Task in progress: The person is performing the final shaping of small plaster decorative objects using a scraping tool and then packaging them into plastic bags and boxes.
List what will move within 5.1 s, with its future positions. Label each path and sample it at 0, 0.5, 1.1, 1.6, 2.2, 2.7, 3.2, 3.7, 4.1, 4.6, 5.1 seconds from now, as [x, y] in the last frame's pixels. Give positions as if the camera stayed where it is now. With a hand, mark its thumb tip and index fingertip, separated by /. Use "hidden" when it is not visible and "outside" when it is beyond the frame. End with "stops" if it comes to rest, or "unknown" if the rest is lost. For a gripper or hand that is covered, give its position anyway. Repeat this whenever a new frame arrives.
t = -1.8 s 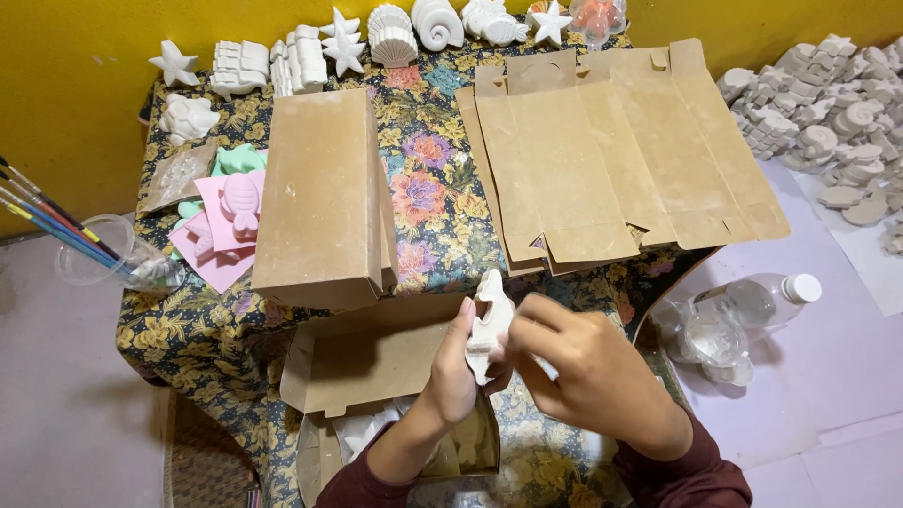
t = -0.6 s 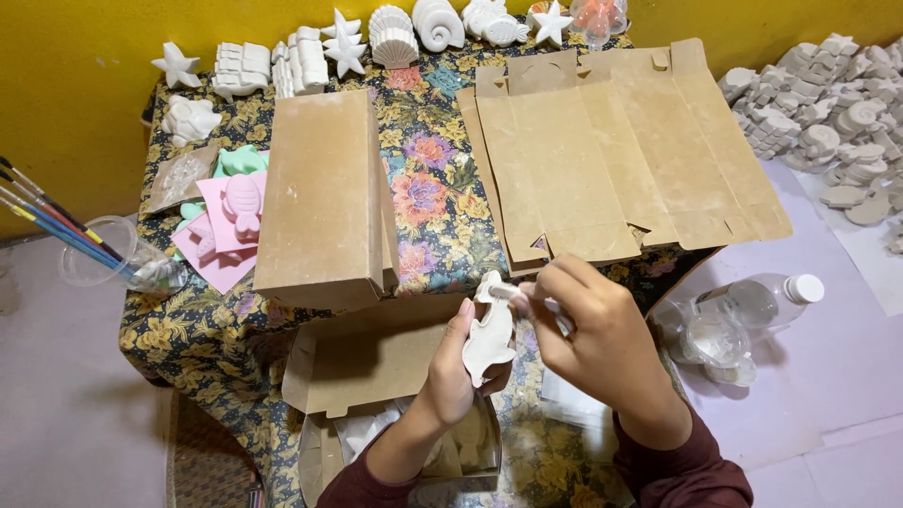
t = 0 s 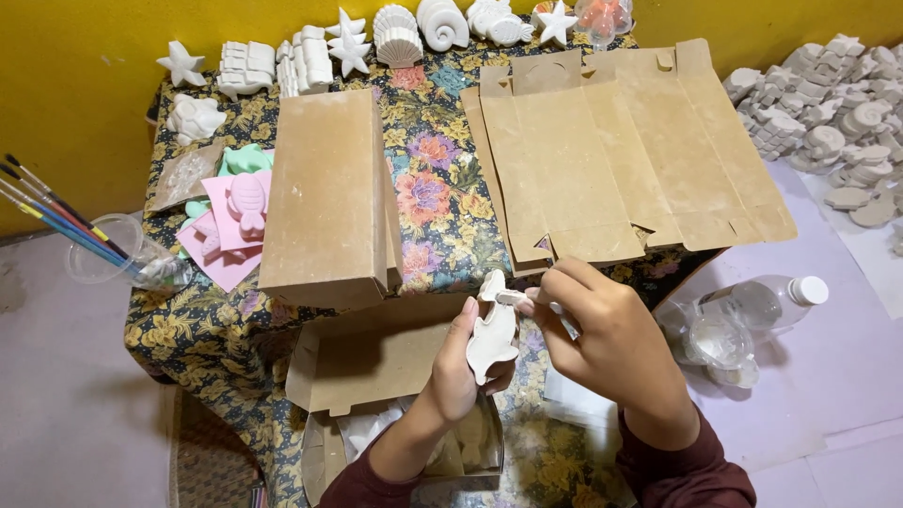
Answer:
white plaster dolphin: [492, 330] [494, 334] [486, 325] [483, 323] [496, 334] [507, 341] [517, 319] [500, 313] [489, 313] [490, 322] [492, 325]
small metal scraping tool: [522, 298] [508, 320] [498, 329] [490, 361] [521, 302] [557, 254] [554, 289] [541, 374] [530, 312] [519, 310] [521, 316]
left hand: [471, 303]/[514, 336] [476, 304]/[513, 347] [467, 299]/[508, 330] [464, 297]/[512, 316] [475, 304]/[520, 338] [492, 314]/[529, 345] [493, 308]/[525, 315] [474, 291]/[517, 297] [465, 296]/[502, 293] [465, 291]/[516, 328] [467, 291]/[519, 343]
right hand: [527, 309]/[551, 320] [520, 324]/[536, 332] [515, 337]/[529, 346] [512, 359]/[521, 362] [528, 309]/[546, 320] [549, 263]/[566, 269] [517, 323]/[517, 292] [524, 371]/[496, 342] [555, 314]/[524, 288] [531, 314]/[552, 316] [534, 321]/[544, 314]

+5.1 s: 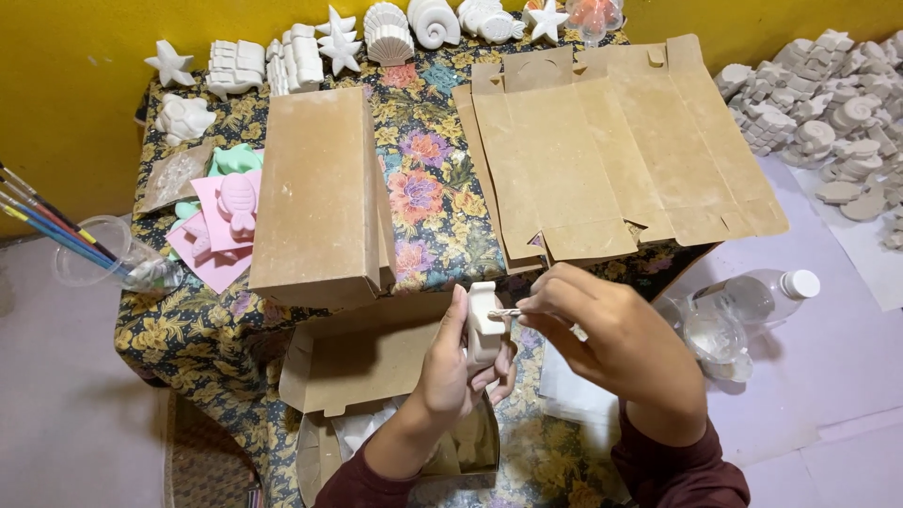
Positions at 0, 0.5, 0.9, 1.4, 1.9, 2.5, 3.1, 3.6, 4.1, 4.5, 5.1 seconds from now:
small metal scraping tool: [514, 313] [504, 303] [504, 298] [510, 311] [517, 298] [540, 349] [493, 332] [497, 311] [478, 322] [485, 317] [515, 308]
left hand: [460, 289]/[513, 341] [464, 296]/[514, 359] [469, 294]/[516, 362] [467, 293]/[513, 357] [477, 295]/[512, 332] [467, 288]/[504, 311] [437, 292]/[495, 301] [450, 289]/[504, 296] [433, 294]/[498, 281] [426, 293]/[487, 282] [457, 295]/[480, 277]
right hand: [526, 318]/[537, 311] [521, 306]/[537, 311] [528, 298]/[540, 308] [524, 310]/[531, 313] [494, 370]/[484, 295] [527, 413]/[529, 329] [512, 338]/[524, 338] [512, 319]/[524, 319] [498, 325]/[510, 325] [504, 326]/[519, 322] [515, 318]/[517, 310]

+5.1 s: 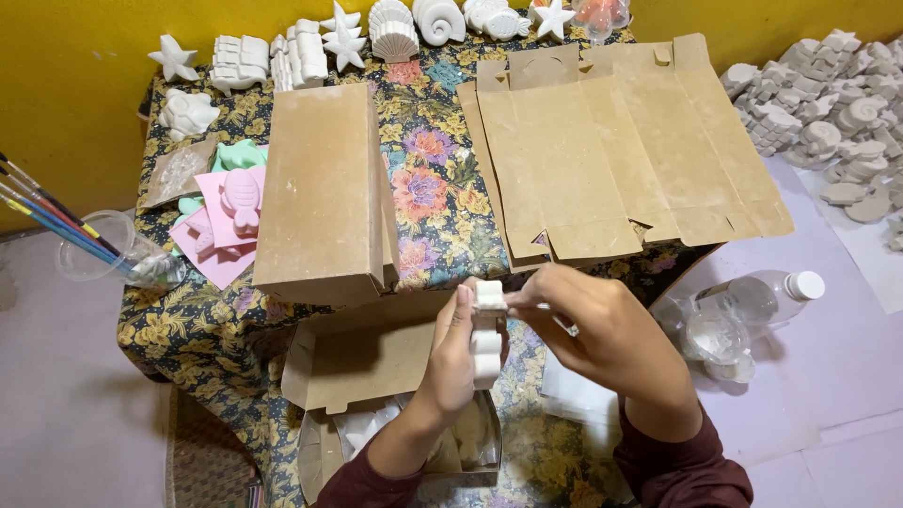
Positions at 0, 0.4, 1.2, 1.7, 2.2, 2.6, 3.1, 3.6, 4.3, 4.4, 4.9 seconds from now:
white plaster dolphin: [487, 333] [485, 338] [496, 343] [492, 333] [482, 330] [493, 325] [488, 325] [485, 307] [488, 302] [492, 304] [484, 288]
small metal scraping tool: [519, 306] [513, 300] [518, 298] [543, 348] [520, 336] [537, 327] [546, 305] [527, 299] [530, 275] [504, 303] [520, 285]
left hand: [460, 293]/[483, 275] [462, 288]/[503, 314] [476, 305]/[506, 288] [454, 287]/[504, 334] [442, 285]/[492, 342] [453, 285]/[490, 322] [439, 285]/[492, 337] [435, 295]/[484, 305] [448, 291]/[499, 297] [449, 289]/[507, 295] [457, 296]/[498, 274]
right hand: [519, 317]/[522, 308] [522, 300]/[519, 305] [522, 333]/[515, 287] [514, 338]/[501, 318] [522, 327]/[526, 340] [549, 330]/[556, 322] [566, 307]/[572, 308] [550, 306]/[555, 306] [542, 282]/[541, 279] [526, 293]/[523, 290] [537, 278]/[537, 280]

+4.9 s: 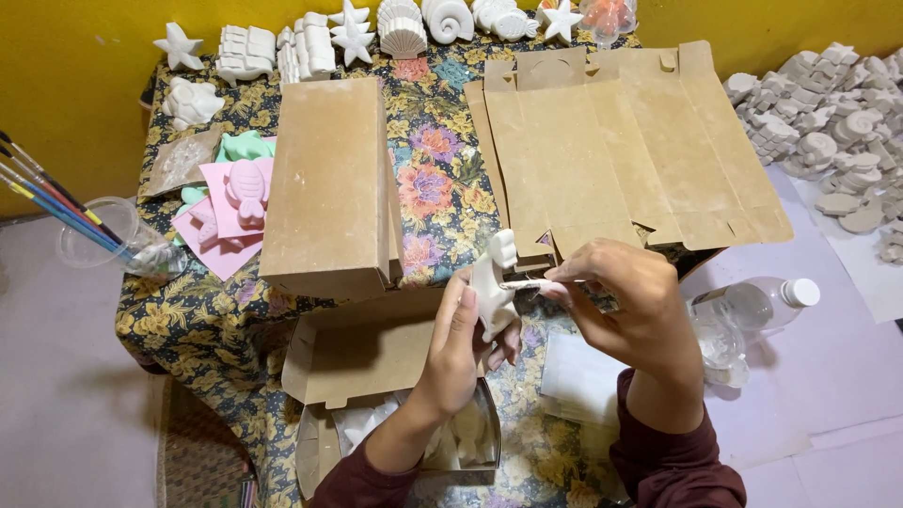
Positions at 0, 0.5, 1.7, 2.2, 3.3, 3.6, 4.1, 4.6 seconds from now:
white plaster dolphin: [492, 286] [503, 292] [508, 276] [508, 276] [524, 275] [528, 276] [528, 269] [529, 269]
small metal scraping tool: [531, 284] [545, 293] [517, 305] [557, 260] [559, 249] [558, 256] [532, 287] [538, 283]
left hand: [466, 294]/[506, 273] [503, 311]/[513, 294] [522, 319]/[494, 266] [516, 311]/[493, 271] [477, 317]/[498, 268] [478, 309]/[500, 272] [485, 301]/[500, 268] [485, 300]/[505, 268]
right hand: [547, 278]/[548, 279] [564, 294]/[581, 295] [537, 303]/[559, 305] [561, 285]/[574, 284] [564, 267]/[580, 278] [566, 276]/[583, 283] [546, 302]/[564, 310] [549, 296]/[561, 300]

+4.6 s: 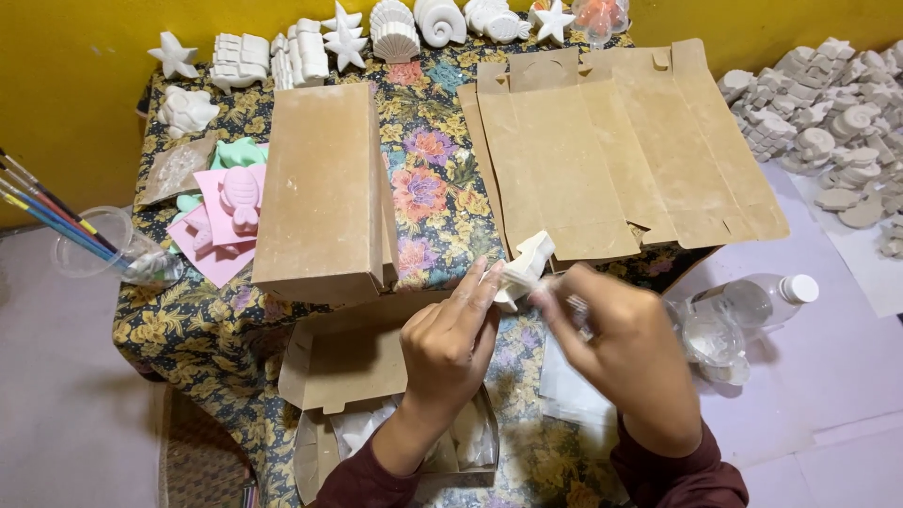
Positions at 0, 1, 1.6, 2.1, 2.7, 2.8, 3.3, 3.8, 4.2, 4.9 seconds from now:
white plaster dolphin: [522, 270] [519, 285] [521, 312] [511, 308] [509, 305] [510, 305] [505, 301] [515, 309] [517, 307] [505, 302]
small metal scraping tool: [531, 284] [568, 248] [546, 272] [533, 284] [524, 301] [535, 295] [526, 303] [527, 301] [531, 314] [524, 293]
left hand: [479, 301]/[498, 269] [519, 315]/[527, 296] [516, 316]/[544, 302] [489, 301]/[535, 313] [485, 301]/[534, 311] [487, 301]/[534, 311] [483, 296]/[541, 285] [492, 302]/[531, 331] [496, 304]/[539, 317] [481, 300]/[531, 303]
right hand: [541, 297]/[553, 300] [548, 290]/[543, 235] [540, 286]/[530, 258] [552, 302]/[549, 292] [548, 308]/[561, 312] [551, 306]/[561, 304] [545, 314]/[554, 310] [542, 309]/[560, 316] [544, 324]/[560, 328] [546, 309]/[560, 318]

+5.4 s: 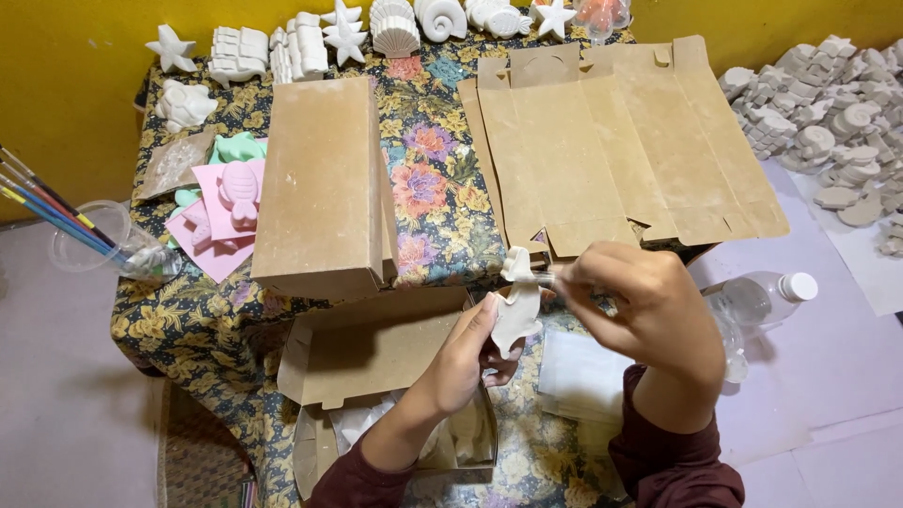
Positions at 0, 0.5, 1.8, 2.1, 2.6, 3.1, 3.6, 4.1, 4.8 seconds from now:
white plaster dolphin: [515, 303] [518, 306] [513, 303] [502, 296] [501, 297] [494, 288] [502, 288] [504, 291] [510, 296]
small metal scraping tool: [536, 279] [534, 285] [539, 277] [538, 288] [529, 310] [535, 297] [530, 328] [529, 340] [520, 333]
left hand: [490, 302]/[536, 312] [493, 304]/[537, 315] [488, 297]/[526, 324] [478, 284]/[538, 297] [477, 286]/[544, 285] [471, 291]/[525, 264] [477, 295]/[526, 273] [479, 298]/[528, 280] [485, 302]/[529, 287]
right hand: [560, 287]/[575, 300] [558, 283]/[567, 298] [558, 291]/[567, 299] [557, 300]/[572, 308] [555, 316]/[567, 325] [555, 308]/[557, 309] [547, 324]/[557, 331] [550, 336]/[550, 340] [544, 320]/[557, 336]

